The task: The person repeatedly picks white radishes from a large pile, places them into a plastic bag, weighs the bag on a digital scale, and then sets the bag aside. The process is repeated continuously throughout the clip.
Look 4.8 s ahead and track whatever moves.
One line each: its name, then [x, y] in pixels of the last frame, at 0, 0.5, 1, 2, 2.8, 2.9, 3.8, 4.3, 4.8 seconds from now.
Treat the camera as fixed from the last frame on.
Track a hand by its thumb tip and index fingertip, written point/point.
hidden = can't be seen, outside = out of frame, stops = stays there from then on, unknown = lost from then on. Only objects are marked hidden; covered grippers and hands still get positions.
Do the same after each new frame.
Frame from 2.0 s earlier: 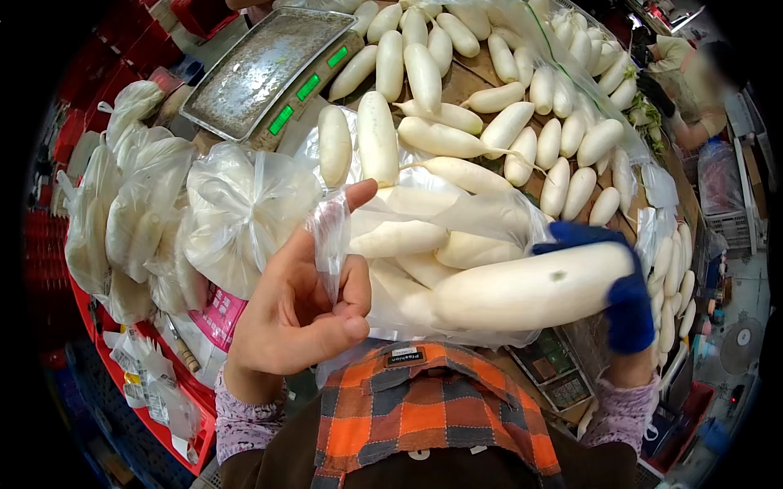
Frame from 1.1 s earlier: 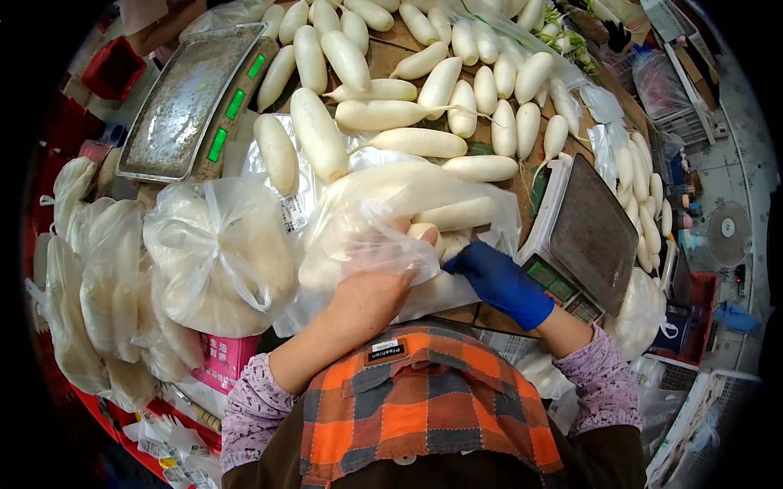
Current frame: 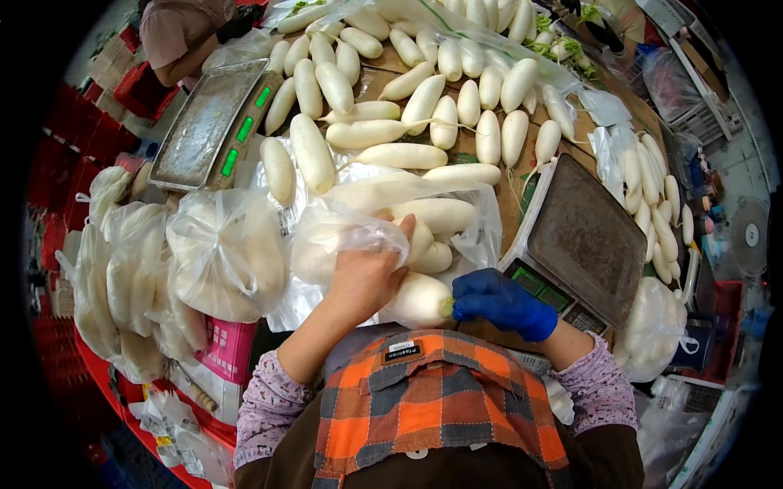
translucent plastic bag: [391, 238] [390, 237] [371, 255] [359, 268] [654, 185] [656, 177] [648, 248] [651, 254] [654, 246]
large white radish: [410, 238] [396, 249] [360, 291] [363, 252] [623, 188] [641, 190] [635, 243] [635, 243] [605, 225]
white radish with green stem: [414, 300] [416, 312] [427, 315] [427, 315] hidden hidden hidden hidden hidden
left hand: [401, 277]/[410, 222] [398, 275]/[399, 234] [277, 299]/[290, 331] [300, 313]/[310, 288] unknown
right hand: [457, 307]/[460, 315] [469, 242]/[469, 259] [458, 288]/[478, 231] [397, 277]/[401, 222] [707, 199]/[733, 171] [713, 210]/[737, 186] [688, 304]/[690, 288] [646, 337]/[665, 285] [593, 264]/[619, 224]

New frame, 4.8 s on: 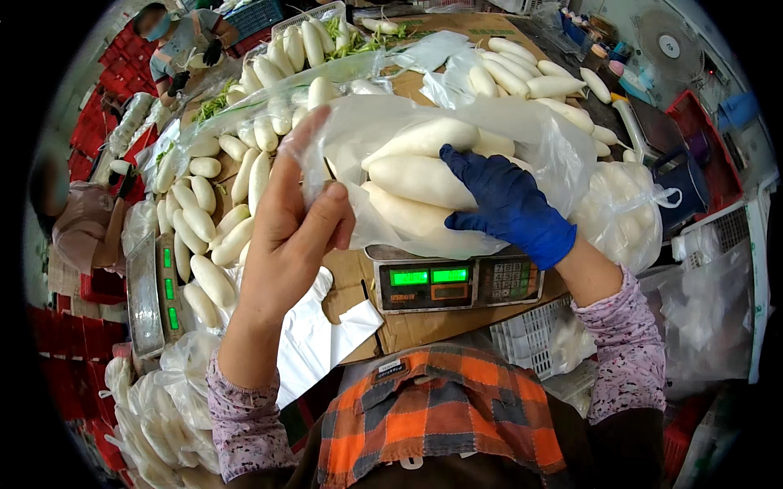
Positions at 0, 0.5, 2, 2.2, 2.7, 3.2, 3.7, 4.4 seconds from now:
translucent plastic bag: [447, 171] [346, 166] [346, 166] [346, 166] [346, 166] [346, 166] [447, 188] [450, 193]
large white radish: [426, 180] [569, 222] [324, 275] stops
small white radish: [287, 156] [287, 156] [287, 156] [287, 156] [289, 150] [251, 65] [470, 173] [432, 154]
left hand: [342, 185]/[330, 121] [391, 270]/[407, 156] [299, 199]/[289, 191] [299, 180]/[294, 176] [305, 154]/[288, 159] [256, 140]/[250, 33] [353, 192]/[362, 169] [374, 212]/[353, 158]
right hand: [454, 221]/[454, 161] [522, 328]/[452, 173] [578, 182]/[554, 176] [558, 179]/[535, 177] [542, 180]/[523, 178] [426, 114]/[434, 52] [464, 222]/[472, 159] [531, 187]/[525, 145]

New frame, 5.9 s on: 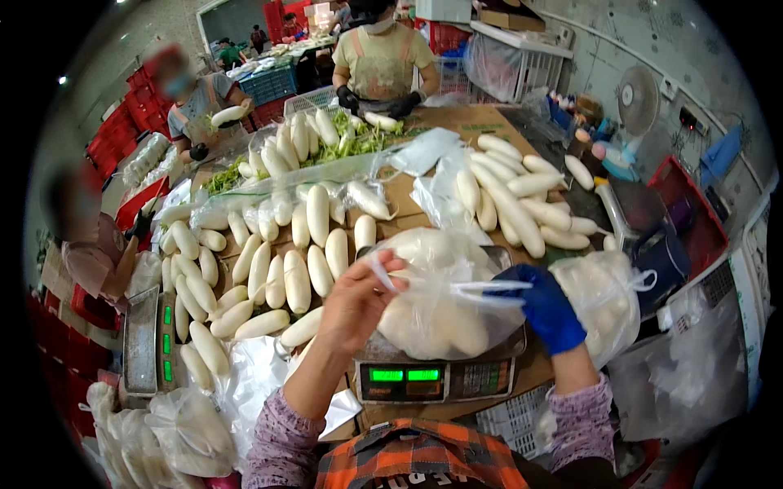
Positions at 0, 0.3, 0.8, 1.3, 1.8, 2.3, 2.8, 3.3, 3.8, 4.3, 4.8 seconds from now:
translucent plastic bag: [443, 296] [429, 289] [449, 294] [449, 296] [430, 295] [408, 298] [275, 389] [149, 458] [154, 465] [152, 458] [152, 458]
translucent plastic bag with label: [263, 385] [263, 385] [263, 385] [263, 385] [263, 385] [263, 385] [263, 385] [263, 385] [263, 385] [270, 397] [248, 393]
left hand: [383, 277]/[397, 257] [443, 309]/[443, 243] [414, 328]/[417, 287] [376, 321]/[387, 330] [344, 337]/[351, 332] [349, 353]/[349, 343] [316, 407]/[344, 366] [190, 446]/[188, 431] [192, 459]/[197, 453] [233, 446]/[239, 443] [234, 420]/[242, 419]
right hand: [511, 283]/[499, 268] [480, 263]/[456, 263] [479, 239]/[463, 225] [430, 294]/[430, 241] [442, 271]/[437, 247] [449, 240]/[439, 229] [276, 299]/[271, 290] [115, 440]/[116, 445] [171, 446]/[146, 453] [267, 403]/[266, 395] [271, 367]/[275, 373]

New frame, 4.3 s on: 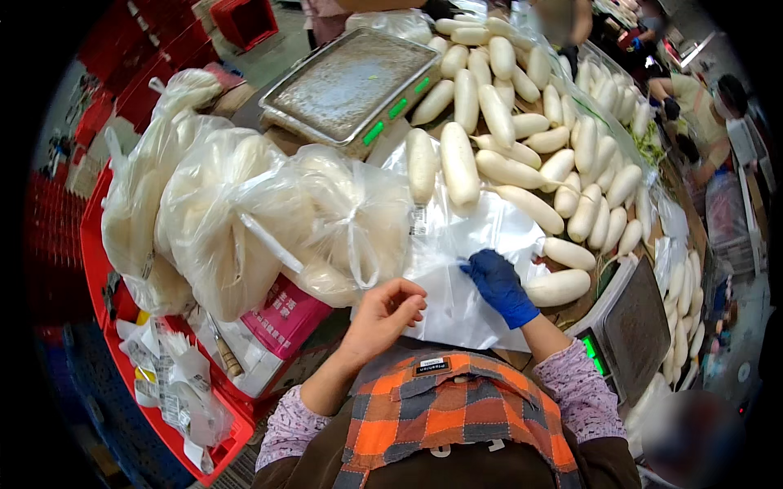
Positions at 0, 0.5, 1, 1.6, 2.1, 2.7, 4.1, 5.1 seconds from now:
large white radish: [554, 289] [554, 289] [554, 289] [554, 289] [554, 289] [681, 248] hidden [501, 326]
translucent plastic bag with label: [459, 263] [459, 247] [404, 241] [494, 302] [492, 334] [503, 297] [488, 280] [503, 305]
thick white radish: [459, 164] [459, 164] [459, 164] [459, 164] [459, 164] [459, 164] [568, 224] [531, 302]
left hand: [413, 298]/[421, 299] [446, 273]/[448, 275] [384, 277]/[386, 265] [523, 360]/[518, 340] [408, 316]/[438, 295] [457, 260]/[463, 241] [468, 261]/[473, 274] [512, 316]/[518, 284]
right hand: [464, 270]/[467, 262] [516, 251]/[497, 252] [503, 276]/[481, 253] [508, 362]/[510, 334] [574, 347]/[573, 324] [665, 259]/[674, 233] [530, 294]/[524, 232] [535, 334]/[554, 286]

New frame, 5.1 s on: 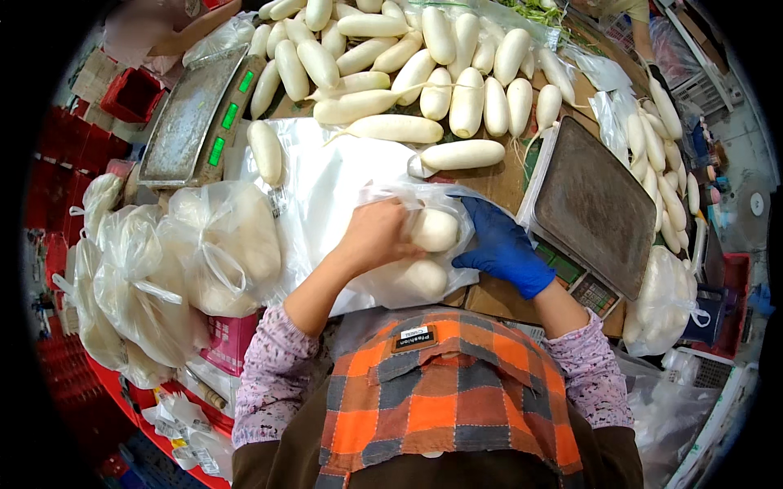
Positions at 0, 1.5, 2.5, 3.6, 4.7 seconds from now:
translucent plastic bag with label: [410, 244] [403, 212] [364, 176] [311, 217] [328, 171]
thick white radish: [428, 230] [390, 194] [390, 194] hidden hidden
long white radish: [466, 101] [466, 101] [459, 99] [422, 236] hidden
left hand: [417, 253]/[409, 216] [358, 208]/[365, 205] [256, 163]/[285, 119] [265, 228]/[286, 162] [247, 217]/[262, 167]
right hand: [460, 262]/[458, 200] [496, 65]/[532, 60] [444, 124]/[471, 65] [473, 219]/[415, 191] [358, 126]/[363, 92]

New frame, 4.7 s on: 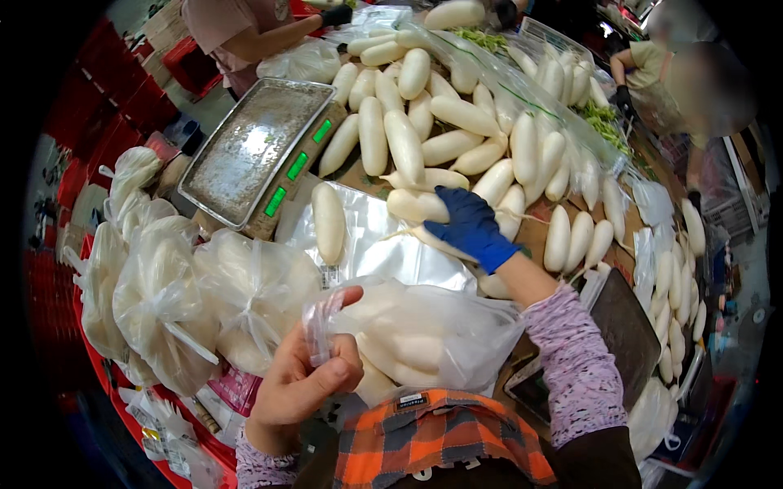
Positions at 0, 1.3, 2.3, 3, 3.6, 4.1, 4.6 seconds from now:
translucent plastic bag with label: [422, 336] [347, 321] outside [666, 381] [660, 380] [656, 387] [670, 416]
white radish with long root: [422, 207] [324, 363] outside hidden hidden hidden hidden
smooth white radish: [404, 147] [429, 196] [618, 477] [680, 353] [684, 358] [684, 358] [648, 313]
left hand: [341, 368]/[345, 292] [289, 346]/[304, 246] unknown
right hand: [424, 228]/[437, 191] [455, 230]/[417, 196] [704, 364]/[713, 338] [673, 396]/[686, 379] [680, 416]/[683, 400] [668, 440]/[672, 425] [646, 332]/[661, 301]

